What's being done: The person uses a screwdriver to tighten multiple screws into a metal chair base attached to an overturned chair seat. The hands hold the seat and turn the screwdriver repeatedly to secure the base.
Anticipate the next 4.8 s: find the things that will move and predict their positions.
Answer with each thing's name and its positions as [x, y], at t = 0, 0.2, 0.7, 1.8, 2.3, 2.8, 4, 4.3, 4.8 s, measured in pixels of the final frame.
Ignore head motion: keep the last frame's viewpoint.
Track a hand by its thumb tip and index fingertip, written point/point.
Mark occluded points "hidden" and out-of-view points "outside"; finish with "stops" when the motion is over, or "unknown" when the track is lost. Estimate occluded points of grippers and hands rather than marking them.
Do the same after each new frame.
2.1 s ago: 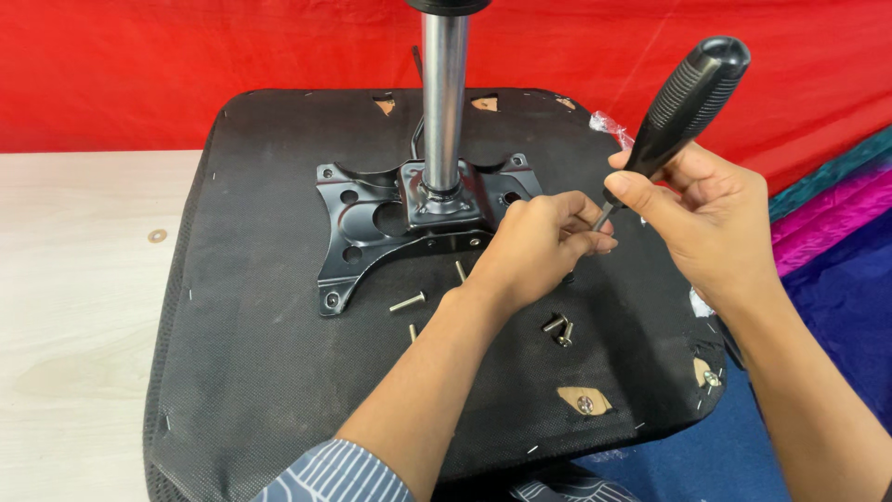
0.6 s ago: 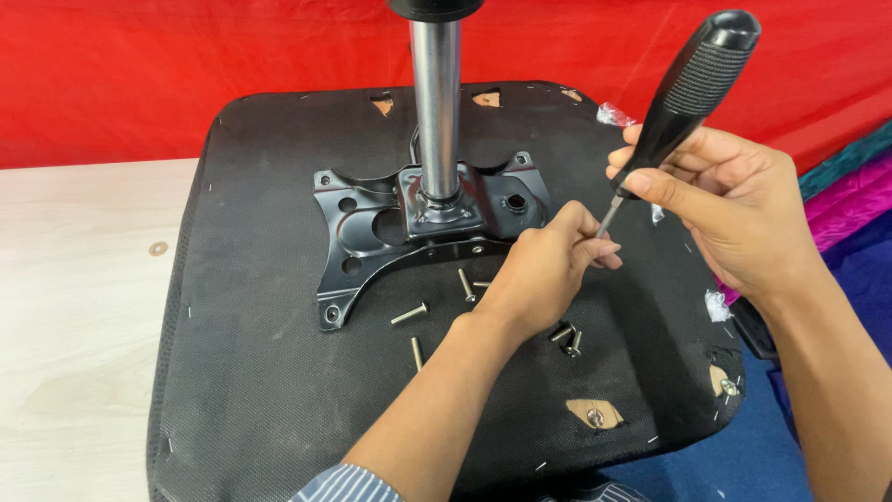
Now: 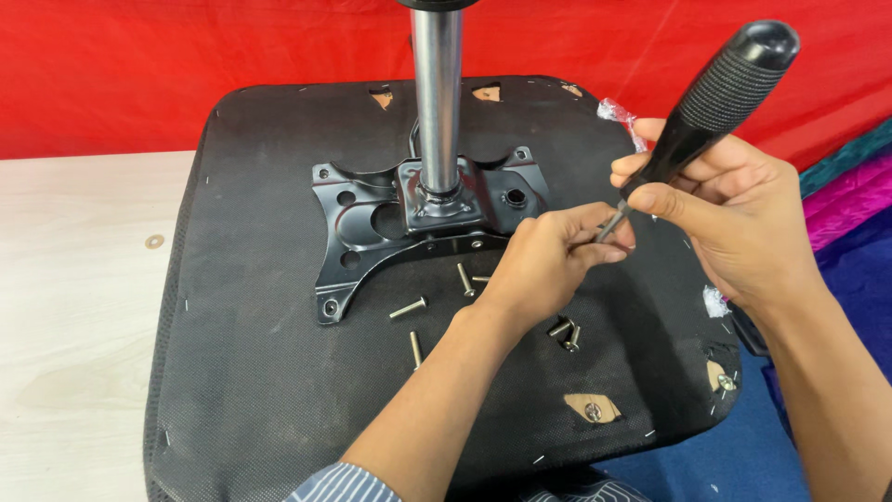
black-handled screwdriver: [691, 131] [683, 130] [747, 165] [728, 148] [722, 152] [717, 141] [662, 128] [674, 135] [681, 134]
left hand: [619, 255]/[624, 243] [614, 251]/[618, 241] [609, 256]/[632, 250] [603, 250]/[618, 231] [605, 257]/[599, 241] [610, 251]/[619, 211] [595, 248]/[614, 234] [590, 247]/[607, 238] [614, 258]/[611, 255]
right hand: [642, 196]/[646, 134] [639, 188]/[633, 144] [683, 147]/[687, 117] [679, 125]/[713, 91] [694, 123]/[752, 75] [696, 151]/[708, 145] [634, 186]/[629, 128] [610, 194]/[626, 138] [642, 208]/[655, 94]

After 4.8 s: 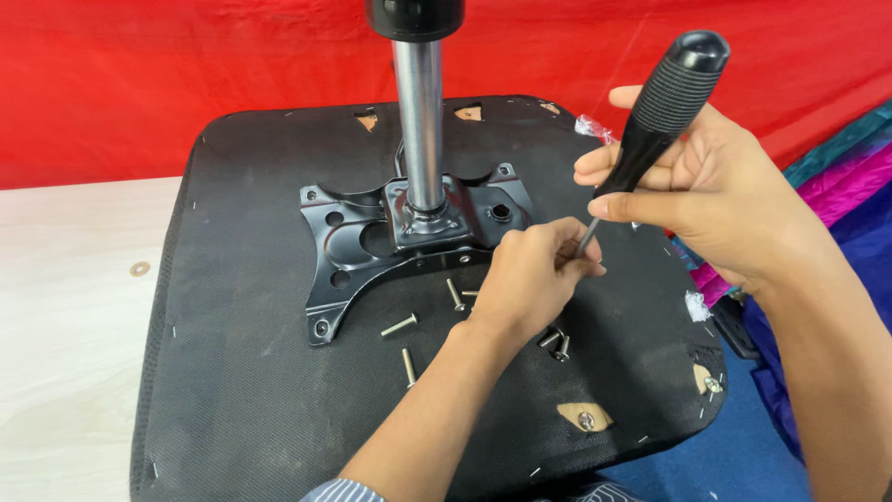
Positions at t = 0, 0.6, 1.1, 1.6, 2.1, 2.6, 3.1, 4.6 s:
black-handled screwdriver: [645, 139] [672, 141] [681, 149] [675, 142] [679, 151] [660, 141] [659, 135] [687, 144]
left hand: [591, 260]/[588, 257] [596, 250]/[607, 251] [577, 262]/[611, 258] [587, 256]/[590, 243] [563, 260]/[596, 240] [573, 257]/[582, 238] [577, 255]/[576, 243] [596, 247]/[605, 246]
right hand: [613, 210]/[619, 103] [612, 165]/[599, 148] [608, 207]/[614, 175] [616, 187]/[626, 166] [628, 178]/[643, 147] [610, 179]/[643, 135] [614, 178]/[630, 127] [625, 202]/[621, 160]

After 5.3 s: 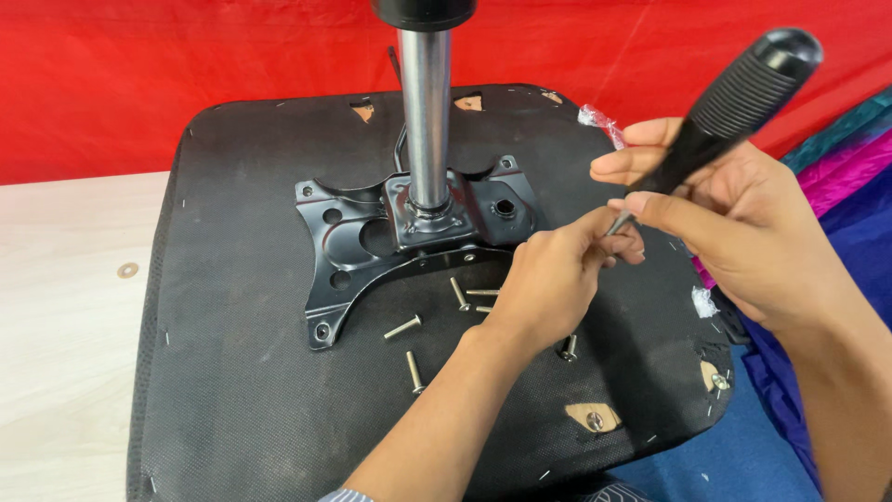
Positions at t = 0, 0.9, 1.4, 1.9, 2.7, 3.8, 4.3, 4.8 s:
black-handled screwdriver: [707, 135] [718, 149] [693, 141] [689, 132] [702, 129] [701, 116] [706, 126] [730, 133]
left hand: [606, 241]/[634, 223] [614, 250]/[629, 240] [592, 264]/[639, 240] [603, 256]/[618, 238] [607, 253]/[617, 242] [602, 250]/[627, 240] [608, 252]/[616, 249] [600, 250]/[622, 246]
right hand: [643, 199]/[629, 140] [637, 179]/[637, 145] [651, 195]/[649, 143] [652, 181]/[661, 121] [656, 183]/[665, 145] [671, 170]/[671, 138] [652, 188]/[663, 145] [675, 185]/[682, 139]

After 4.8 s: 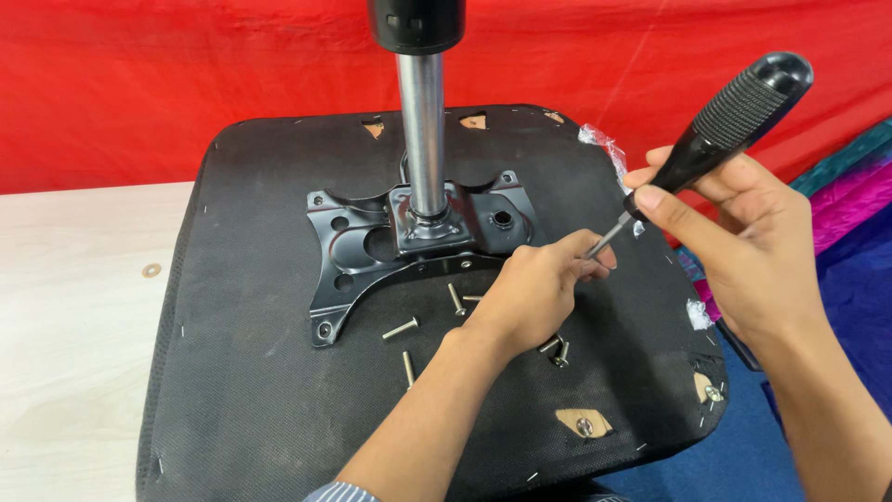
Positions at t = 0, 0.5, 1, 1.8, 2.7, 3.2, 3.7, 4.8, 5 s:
black-handled screwdriver: [694, 155] [690, 155] [706, 165] [671, 170] [650, 156] [650, 149] [672, 161] [650, 153] [664, 159]
left hand: [583, 263]/[605, 260] [592, 264]/[597, 262] [572, 279]/[585, 221] [579, 269]/[583, 244] [579, 267]/[589, 247] [576, 278]/[582, 246] [580, 275]/[580, 256] [577, 265]/[605, 242] [583, 265]/[600, 251]
right hand: [645, 201]/[652, 160] [631, 208]/[648, 171] [667, 205]/[657, 155] [611, 213]/[616, 185] [611, 219]/[618, 163] [612, 205]/[622, 157] [607, 209]/[628, 146] [621, 198]/[618, 148] [606, 194]/[612, 161]

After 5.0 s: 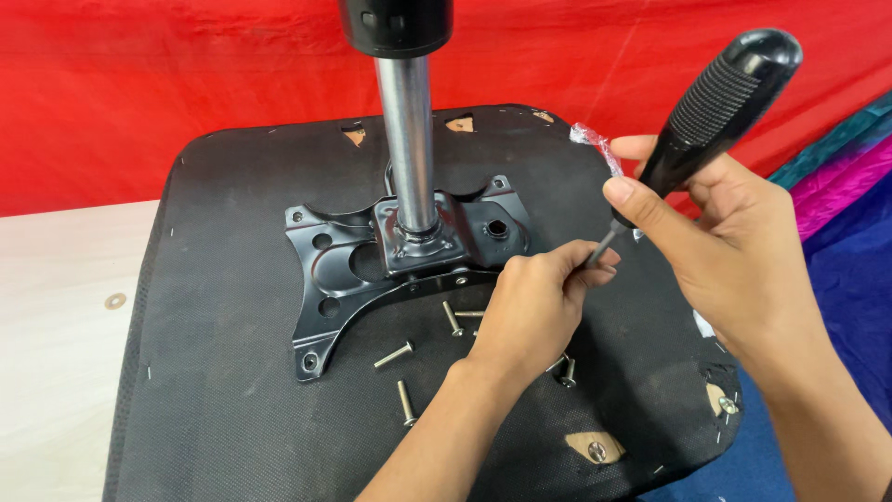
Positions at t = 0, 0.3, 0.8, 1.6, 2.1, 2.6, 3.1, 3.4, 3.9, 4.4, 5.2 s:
black-handled screwdriver: [683, 149] [668, 148] [650, 151] [661, 157] [672, 148] [683, 158] [718, 164] [665, 148] [678, 152] [671, 150] [691, 159]
left hand: [593, 268]/[610, 252] [591, 274]/[603, 256] [586, 279]/[595, 257] [589, 288]/[589, 259] [581, 292]/[585, 266] [586, 299]/[590, 270] [574, 297]/[584, 239] [584, 303]/[579, 252] [574, 302]/[592, 247] [576, 297]/[586, 267] [569, 309]/[594, 269]
right hand: [619, 192]/[623, 154] [618, 191]/[632, 142] [607, 208]/[618, 148] [614, 213]/[620, 157] [624, 200]/[628, 156] [628, 213]/[656, 152] [649, 202]/[664, 159] [645, 209]/[645, 149] [629, 210]/[648, 136] [616, 204]/[630, 143] [630, 200]/[637, 160]

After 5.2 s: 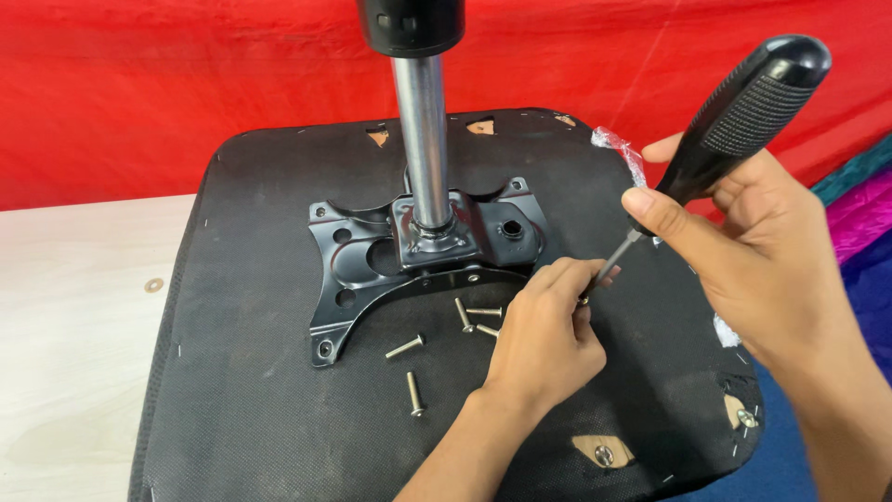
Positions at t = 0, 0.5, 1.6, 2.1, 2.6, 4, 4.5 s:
black-handled screwdriver: [700, 165] [687, 173] [677, 164] [681, 160] [676, 155] [682, 149] [685, 149]
left hand: [579, 312]/[604, 273] [583, 287]/[594, 267] [581, 289]/[591, 260] [581, 288]/[594, 258] [589, 287]/[584, 264] [581, 287]/[580, 268] [582, 296]/[578, 270]
right hand: [638, 204]/[646, 165] [654, 213]/[655, 131] [611, 204]/[638, 129] [627, 211]/[664, 124] [638, 203]/[653, 125] [654, 191]/[656, 131] [640, 188]/[664, 122]

